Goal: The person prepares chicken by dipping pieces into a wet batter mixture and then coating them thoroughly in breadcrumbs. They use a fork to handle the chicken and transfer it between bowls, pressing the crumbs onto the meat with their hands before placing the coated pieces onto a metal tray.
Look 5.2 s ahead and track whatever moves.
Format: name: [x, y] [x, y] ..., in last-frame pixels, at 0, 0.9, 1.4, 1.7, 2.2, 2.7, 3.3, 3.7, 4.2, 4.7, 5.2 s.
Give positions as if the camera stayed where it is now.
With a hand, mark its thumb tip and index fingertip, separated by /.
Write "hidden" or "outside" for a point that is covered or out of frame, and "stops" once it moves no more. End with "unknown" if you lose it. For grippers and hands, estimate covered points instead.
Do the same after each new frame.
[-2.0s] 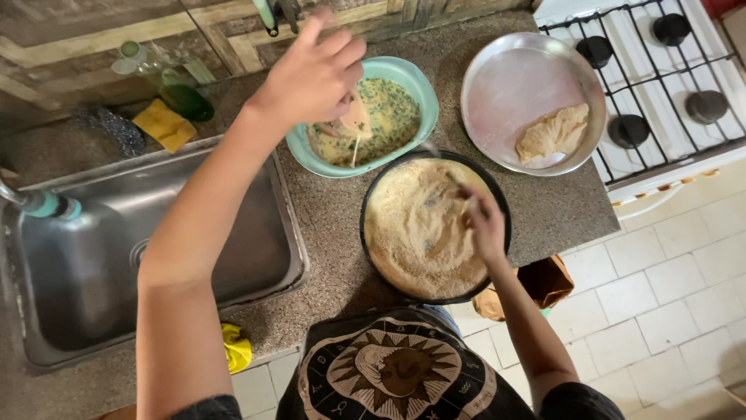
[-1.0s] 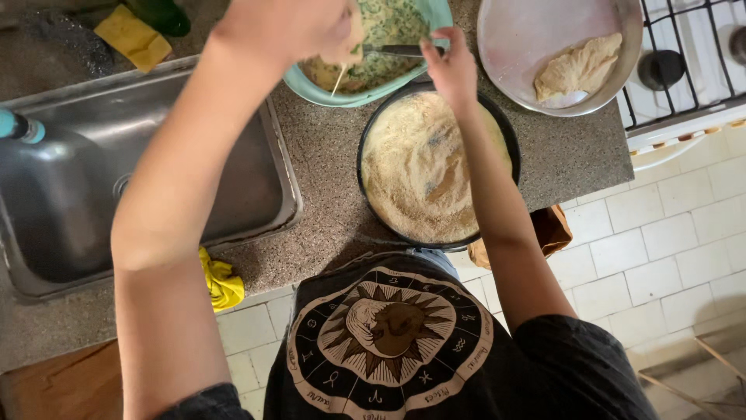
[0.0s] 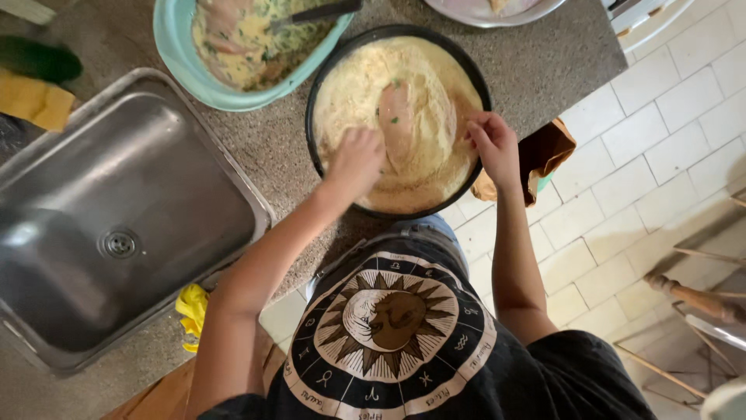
left hand: [377, 172]/[382, 149] [319, 152]/[305, 138] [319, 159]/[308, 138] [319, 166]/[307, 143] [316, 161]/[306, 137] [311, 137]/[304, 111] [313, 139]/[304, 111] stops
right hand: [472, 123]/[471, 122] [460, 106]/[470, 83] [435, 150]/[464, 122] [440, 129]/[470, 111] [372, 142]/[381, 101] [373, 142]/[374, 98] [369, 107]/[370, 125] [371, 153]/[366, 114] [371, 128]/[377, 81] [351, 113]/[364, 65] [350, 126]/[364, 76]

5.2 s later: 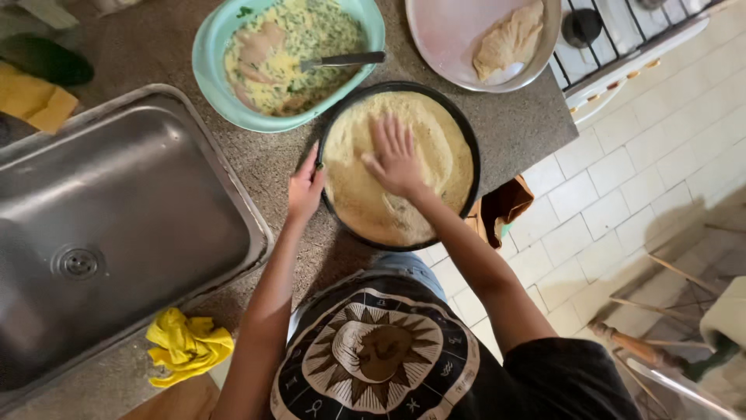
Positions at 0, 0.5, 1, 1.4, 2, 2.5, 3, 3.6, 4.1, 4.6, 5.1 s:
flat chicken cutlet: hidden hidden hidden hidden hidden hidden hidden [405, 165] [402, 165] [412, 149] [401, 148]
right hand: [360, 157]/[376, 116] [363, 145]/[382, 104] [363, 156]/[379, 110] [362, 164]/[375, 122] [356, 168]/[369, 123] [348, 183]/[351, 127] [360, 171]/[364, 123] [359, 184]/[357, 144] [386, 145]/[390, 117] [408, 140]/[411, 127] [396, 194]/[391, 191]

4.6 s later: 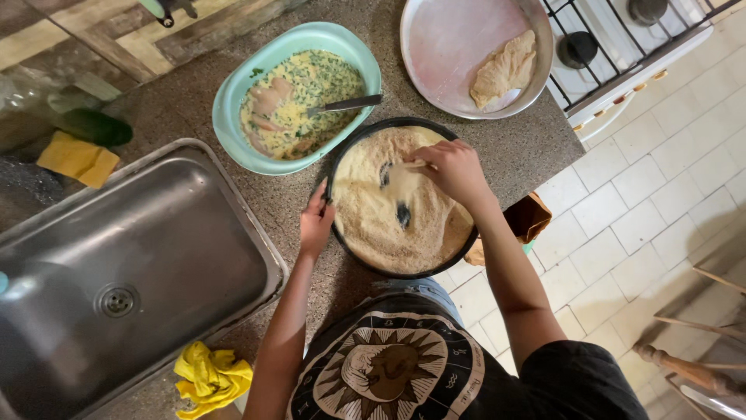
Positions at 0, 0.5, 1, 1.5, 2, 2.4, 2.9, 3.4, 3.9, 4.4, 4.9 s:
flat chicken cutlet: [413, 181] [405, 179] [404, 185] [404, 197] [408, 199] [406, 200] [405, 193] [407, 202] [407, 197] [402, 189] hidden
right hand: [409, 172]/[411, 161] [404, 223]/[399, 221] [447, 174]/[438, 159] [380, 194]/[381, 156] [389, 213]/[384, 174] [368, 188]/[378, 151] [365, 190]/[373, 151] [379, 176]/[370, 140] [366, 193]/[366, 154] [370, 167]/[381, 135] [368, 191]/[379, 154]

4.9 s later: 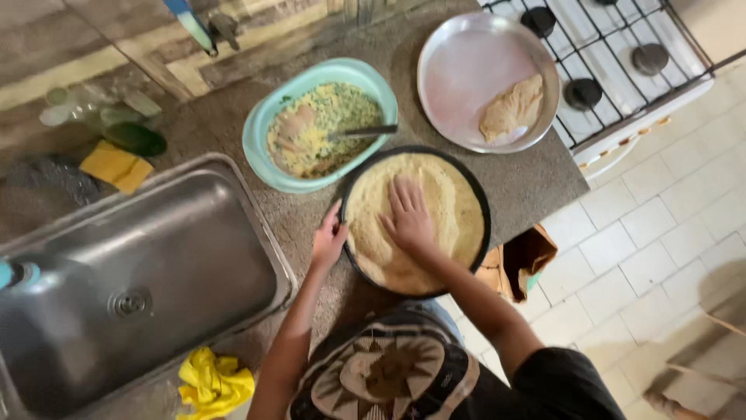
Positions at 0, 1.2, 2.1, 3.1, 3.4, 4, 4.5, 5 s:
flat chicken cutlet: hidden hidden hidden [415, 228] [408, 221] [417, 212] [515, 106] [515, 103]
right hand: [378, 214]/[390, 180] [381, 216]/[386, 182] [403, 236]/[399, 196] [399, 201]/[403, 189] [411, 210]/[415, 202] [429, 197]/[431, 187] [549, 85]/[543, 80] [492, 131]/[495, 119]

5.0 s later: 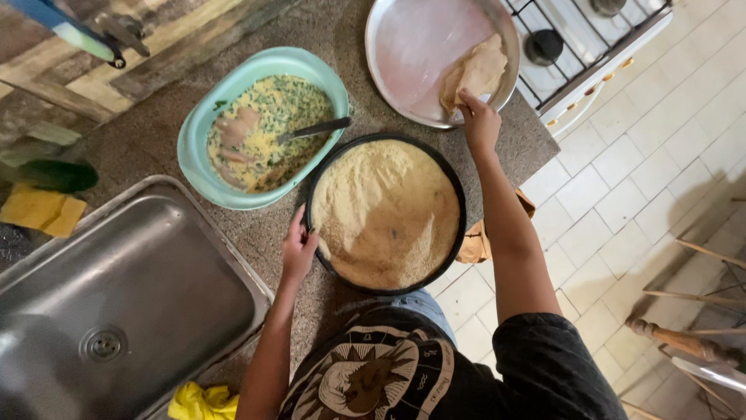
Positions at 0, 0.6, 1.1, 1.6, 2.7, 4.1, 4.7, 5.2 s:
right hand: [458, 104]/[460, 92] [398, 265]/[391, 274] [356, 280]/[338, 273] [324, 252]/[320, 213] [363, 263]/[354, 224] [353, 237]/[353, 205] [366, 257]/[357, 231] [363, 196]/[373, 164]

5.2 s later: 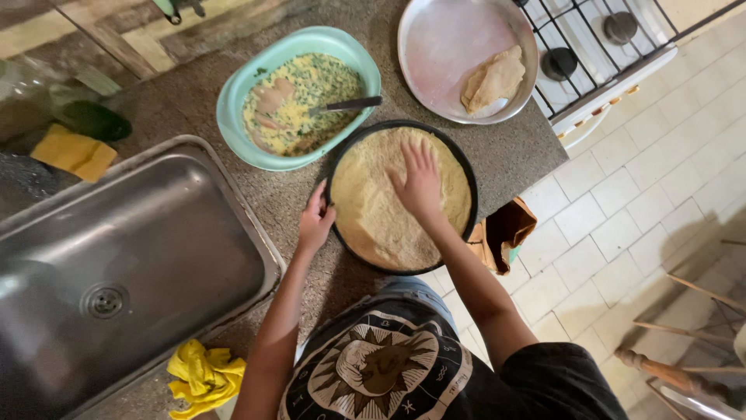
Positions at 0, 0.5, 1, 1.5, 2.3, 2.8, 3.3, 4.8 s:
fork with black handle: [345, 105] [336, 106] [359, 83] [328, 112] [310, 119] [313, 118] [315, 116] [307, 130]
raw chicken piece in batter: [268, 121] [268, 121] [268, 121] [268, 121] [280, 124] [281, 121] [283, 117] [271, 124]
left hand: [334, 207]/[324, 183] [332, 206]/[325, 181] [331, 207]/[324, 183] [332, 207]/[322, 182] [272, 142]/[261, 118] [260, 126]/[255, 119] [271, 105]/[267, 97] [245, 125]/[243, 123]
right hand: [386, 172]/[399, 141] [340, 116]/[344, 108] [362, 93]/[366, 89] [325, 117]/[320, 109] [321, 120]/[320, 116] [322, 119]/[320, 115] [322, 121]/[320, 114] [329, 133]/[325, 127]

